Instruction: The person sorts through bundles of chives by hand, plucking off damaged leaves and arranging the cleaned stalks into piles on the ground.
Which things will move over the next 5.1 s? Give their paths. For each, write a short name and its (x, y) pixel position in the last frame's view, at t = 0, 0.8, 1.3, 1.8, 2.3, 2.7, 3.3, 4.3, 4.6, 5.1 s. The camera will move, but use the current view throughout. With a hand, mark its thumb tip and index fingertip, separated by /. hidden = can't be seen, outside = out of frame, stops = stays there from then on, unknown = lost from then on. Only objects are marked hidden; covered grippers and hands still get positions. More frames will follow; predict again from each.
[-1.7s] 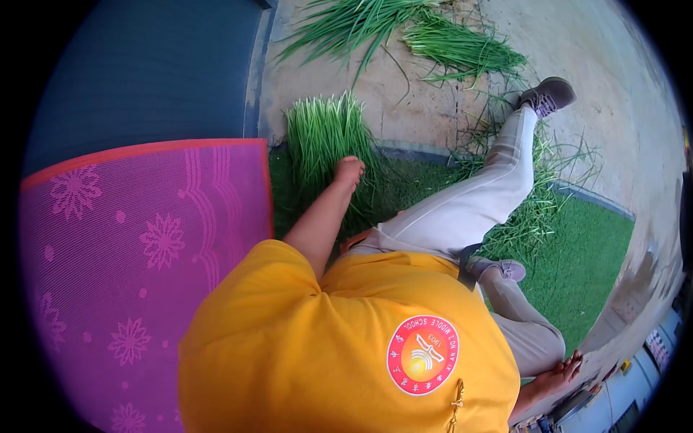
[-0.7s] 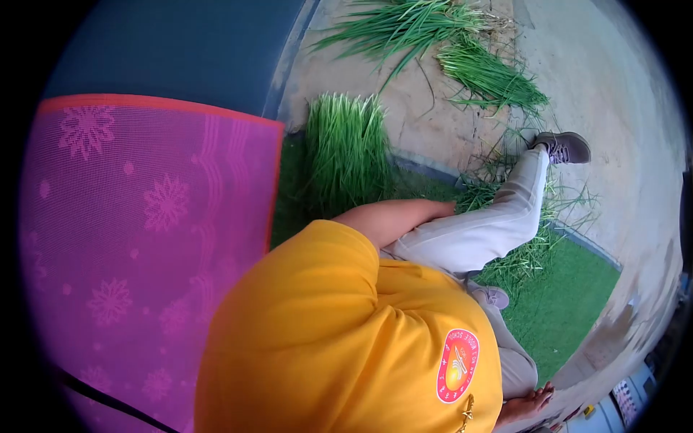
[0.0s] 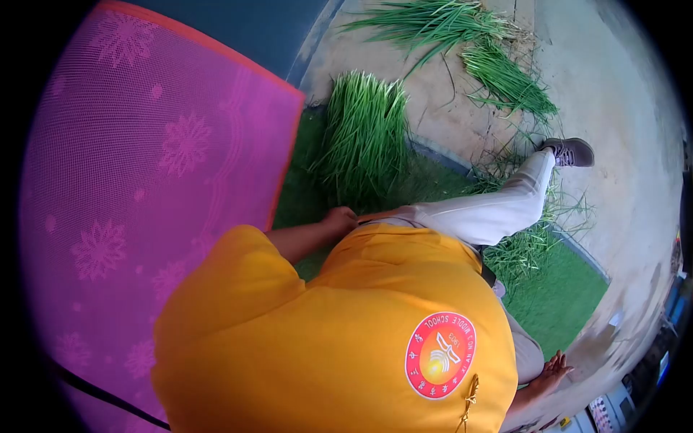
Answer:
left hand: (359, 225)/(356, 220) (351, 195)/(352, 186) (353, 187)/(349, 182) (350, 184)/(349, 184) (349, 191)/(349, 189) (356, 190)/(349, 188) (347, 186)/(344, 189) (350, 189)/(345, 188) (353, 186)/(347, 186) (346, 184)/(345, 186)
right hand: (570, 364)/(563, 353) (562, 347)/(560, 345) (563, 343)/(561, 341) (566, 339)/(565, 336) stops

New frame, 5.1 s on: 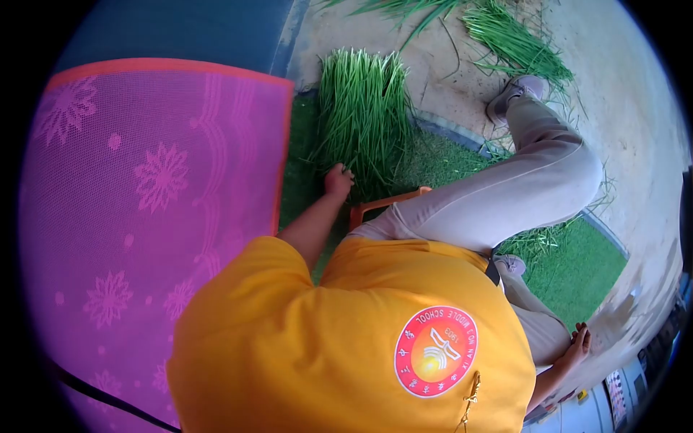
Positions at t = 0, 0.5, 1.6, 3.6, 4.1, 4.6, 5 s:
bunch of green chives: (518, 43) (518, 43) (518, 43) hidden hidden (516, 68) (553, 54)
left hand: (348, 172)/(348, 174) (347, 170)/(350, 169) (327, 184)/(331, 184) unknown

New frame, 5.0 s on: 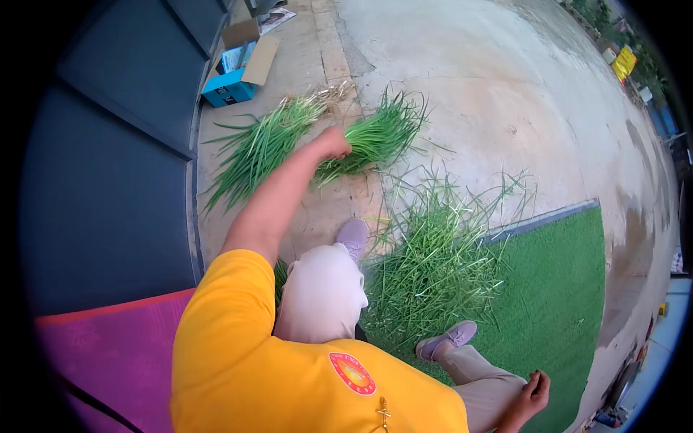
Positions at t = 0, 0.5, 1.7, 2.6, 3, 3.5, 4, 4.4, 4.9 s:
bunch of green chives: (378, 132) (360, 125) (523, 389) (544, 378) (558, 363) (545, 361) stops
single chive stalk: hidden hidden hidden (539, 360) (535, 265) (522, 236) (536, 306) (546, 304) (539, 310)
left hand: (348, 152)/(345, 151) (318, 118)/(311, 115) (599, 341)/(621, 353) (541, 348)/(533, 355) (542, 239)/(544, 247) (527, 205)/(533, 211) (553, 297)/(556, 282) (548, 288)/(550, 284) (549, 254)/(556, 247)
right hand: (536, 376)/(536, 374) (532, 395)/(532, 391) (527, 358)/(535, 338) (581, 383)/(592, 359) (592, 372)/(605, 347) (584, 350)/(591, 331) (538, 331)/(539, 318) (539, 335)/(541, 329) (532, 344)/(534, 339)

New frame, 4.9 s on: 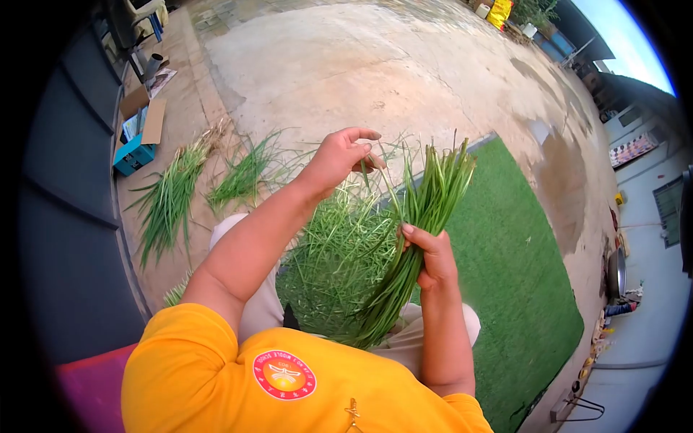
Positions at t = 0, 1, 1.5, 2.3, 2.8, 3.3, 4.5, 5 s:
bunch of green chives: (420, 233) (431, 236) (415, 234) (414, 234) (411, 238) (404, 235) (429, 236) (427, 233)
single chive stalk: (392, 195) (390, 198) (393, 207) (392, 197) (374, 184) (389, 196) (322, 126) (374, 161)
left hand: (369, 145)/(379, 140) (386, 178)/(387, 183) (391, 199)/(384, 207) (376, 165)/(371, 164) (371, 149)/(360, 160) (392, 191)/(382, 200) (320, 109)/(329, 116) (373, 162)/(381, 164)
right hand: (406, 228)/(410, 225) (422, 217)/(427, 214) (401, 222)/(404, 217) (402, 223)/(405, 218) (398, 224)/(397, 218) (389, 226)/(395, 219) (420, 221)/(423, 213) (419, 216)/(417, 203)

